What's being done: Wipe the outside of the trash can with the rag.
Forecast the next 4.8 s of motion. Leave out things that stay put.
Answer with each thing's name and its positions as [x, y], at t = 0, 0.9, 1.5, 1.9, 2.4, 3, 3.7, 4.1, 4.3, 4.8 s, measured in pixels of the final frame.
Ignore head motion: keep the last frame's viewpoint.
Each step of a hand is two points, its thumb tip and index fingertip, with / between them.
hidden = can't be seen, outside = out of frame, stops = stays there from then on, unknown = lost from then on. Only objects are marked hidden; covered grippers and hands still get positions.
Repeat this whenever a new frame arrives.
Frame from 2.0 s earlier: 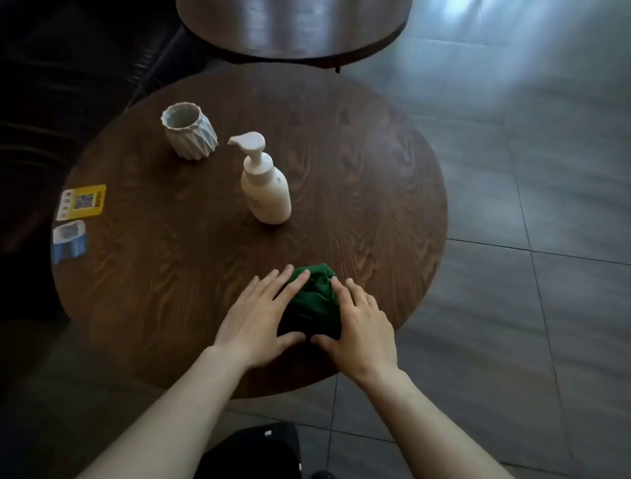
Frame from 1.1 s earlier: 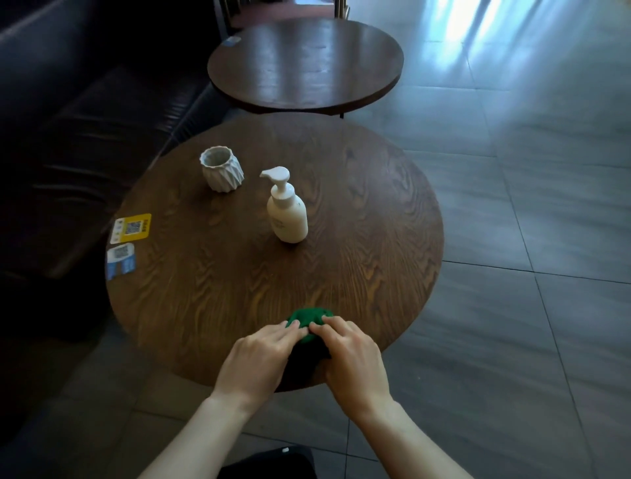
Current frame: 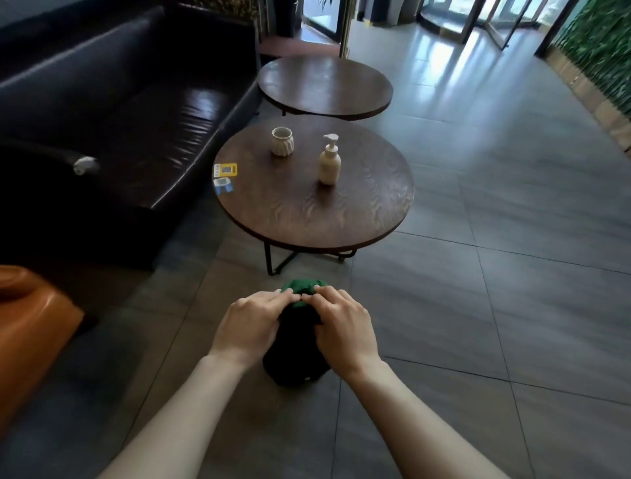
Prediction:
green rag: [303, 299] [328, 424] [317, 399] [316, 391] [330, 381] [325, 369] [319, 377] [325, 354] [324, 347] [324, 365]
black trash can: [295, 351] [295, 351] [295, 351] [295, 351] [304, 373] [304, 372] [301, 368] stops
left hand: [276, 319]/[294, 299] [310, 448]/[326, 422] [300, 383]/[301, 361] [293, 380]/[302, 366] [302, 368]/[309, 358] [302, 370]/[305, 346] [296, 359]/[304, 339] stops
right hand: [320, 317]/[307, 300] [343, 448]/[333, 431] [328, 424]/[319, 407] [328, 412]/[318, 397] [344, 393]/[334, 384] [335, 378]/[329, 371] [315, 396]/[311, 391] [326, 364]/[321, 356] [319, 363]/[315, 354] [322, 379]/[317, 372]

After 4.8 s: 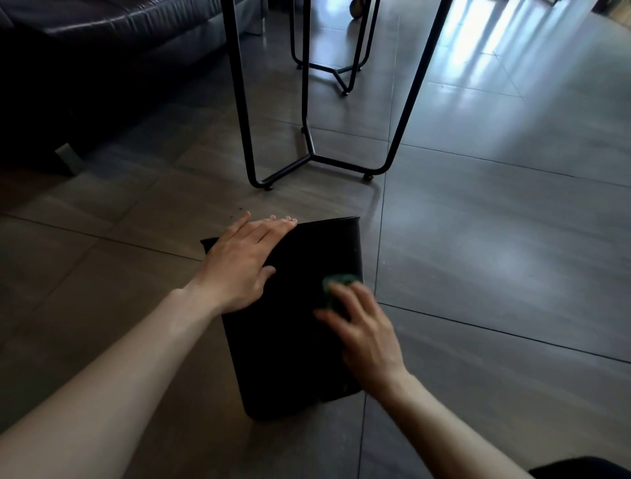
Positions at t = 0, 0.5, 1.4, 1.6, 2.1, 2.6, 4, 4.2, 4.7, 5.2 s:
green rag: [340, 294] [324, 334] [323, 340] [342, 269] [315, 355] [326, 344] [331, 335] [321, 324] [323, 323] [327, 264]
left hand: [272, 266]/[293, 215] [274, 267]/[295, 216] [276, 267]/[296, 217] [276, 270]/[296, 218] [276, 266]/[297, 215] [276, 267]/[295, 216] [277, 269]/[297, 217] [276, 269]/[297, 218] [268, 280]/[298, 218] [264, 279]/[298, 220]
right hand: [336, 329]/[323, 310] [312, 392]/[291, 346] [314, 378]/[303, 361] [340, 303]/[335, 280] [297, 384]/[293, 377] [304, 375]/[298, 363] [299, 372]/[292, 356] [313, 358]/[303, 349] [303, 357]/[297, 345] [309, 306]/[295, 274]

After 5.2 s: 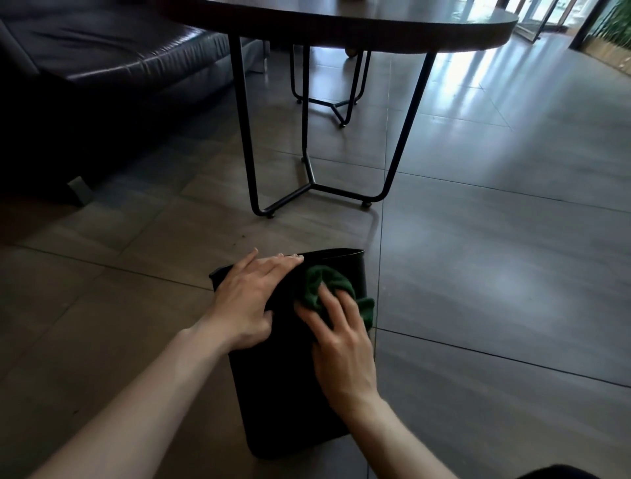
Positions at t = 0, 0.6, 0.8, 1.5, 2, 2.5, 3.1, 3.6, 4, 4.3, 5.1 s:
green rag: [331, 292] [410, 297] [426, 280] [386, 346] [379, 306] [360, 250] [329, 346] [328, 304] [327, 272] [308, 392] [328, 286]
black trash can: [295, 350] [301, 355] [291, 372] [270, 373] [331, 343] [320, 336] [307, 328] [306, 330] [309, 335] stops
left hand: [271, 308]/[303, 251] [303, 299]/[305, 262] [286, 290]/[287, 283] [249, 299]/[252, 297] [314, 287]/[319, 227] [308, 287]/[315, 244] [283, 267]/[293, 235] stops
right hand: [314, 334]/[300, 303] [412, 300]/[422, 280] [426, 281]/[431, 259] [353, 331]/[346, 322] [336, 290]/[334, 276] [350, 250]/[357, 210] [319, 385]/[291, 372] [302, 354]/[283, 323] [315, 310]/[297, 281] [297, 427]/[264, 411] [316, 325]/[297, 294]

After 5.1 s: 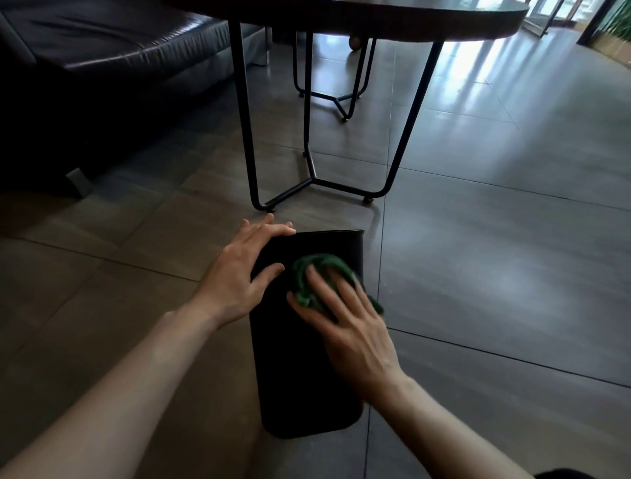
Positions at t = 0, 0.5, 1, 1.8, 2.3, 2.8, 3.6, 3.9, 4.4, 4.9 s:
green rag: [327, 282] [315, 308] [316, 338] [354, 323] [384, 274] [366, 300] [351, 279] [339, 264] [316, 345] [341, 294]
black trash can: [307, 333] [307, 335] [307, 337] [308, 338] [280, 337] [276, 337] [326, 333] [318, 335] [319, 329] [315, 327]
left hand: [280, 262]/[291, 230] [282, 266]/[292, 233] [283, 268]/[293, 235] [279, 268]/[291, 236] [233, 280]/[243, 253] [226, 275]/[239, 240] [289, 289]/[304, 256] [274, 286]/[284, 257] [273, 288]/[282, 259] [268, 290]/[276, 259]
right hand: [314, 322]/[295, 290] [314, 350]/[289, 324] [313, 374]/[295, 359] [378, 363]/[351, 320] [381, 259]/[342, 243] [345, 280]/[338, 267] [337, 260]/[327, 247] [335, 273]/[337, 223] [307, 385]/[286, 372] [321, 332]/[310, 307]

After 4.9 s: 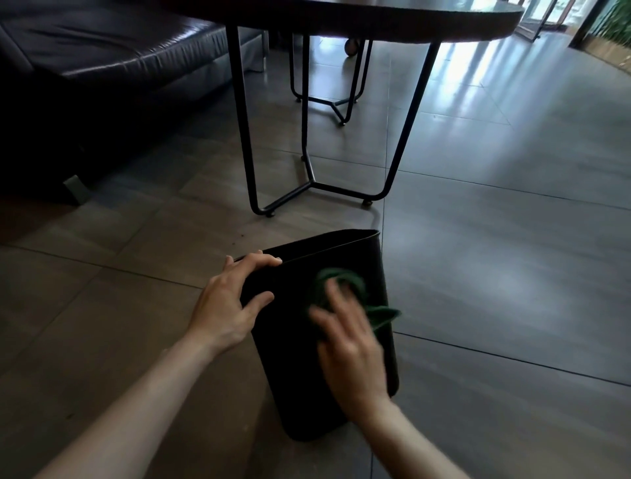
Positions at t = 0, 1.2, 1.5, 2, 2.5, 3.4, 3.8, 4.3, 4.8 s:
green rag: [343, 297] [386, 277] [352, 359] [354, 279] [376, 281] [342, 286] [360, 383] [442, 276] [412, 323]
black trash can: [317, 331] [323, 337] [323, 336] [323, 336] [321, 335] [328, 333] [326, 333] [329, 352] [313, 362]
left hand: [270, 294]/[277, 262] [275, 300]/[286, 268] [274, 301]/[285, 270] [276, 302]/[287, 271] [276, 301]/[286, 269] [280, 303]/[289, 268] [278, 300]/[287, 267] [265, 307]/[279, 277] [283, 292]/[291, 256]
right hand: [324, 336]/[312, 311] [379, 308]/[378, 288] [322, 404]/[321, 385] [323, 319]/[321, 291] [373, 315]/[368, 282] [328, 335]/[318, 298] [359, 433]/[352, 414] [445, 268]/[404, 238] [379, 298]/[362, 283]

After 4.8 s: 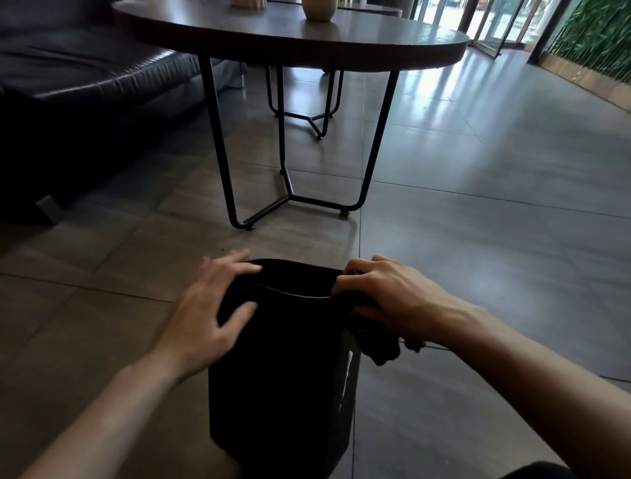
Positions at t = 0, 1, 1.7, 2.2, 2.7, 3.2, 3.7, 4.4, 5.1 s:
green rag: [375, 326] [304, 279] [298, 290] [289, 258] [288, 311] [299, 377] [303, 359] [306, 378] [408, 295]
black trash can: [284, 367] [280, 355] [278, 353] [277, 357] [276, 359] [273, 357] [266, 357] [273, 360] [264, 355]
left hand: [255, 303]/[261, 268] [256, 291]/[253, 253] [250, 290]/[246, 252] [250, 295]/[248, 255] [247, 297]/[243, 259] [244, 300]/[240, 261] [237, 297]/[230, 260] [243, 305]/[239, 266] [225, 328]/[228, 290]
right hand: [344, 304]/[328, 291] [288, 337]/[280, 296] [288, 331]/[274, 318] [286, 291]/[276, 274] [290, 352]/[276, 347] [298, 414]/[282, 416] [298, 403]/[290, 404] [299, 413]/[291, 416] [419, 247]/[399, 271]

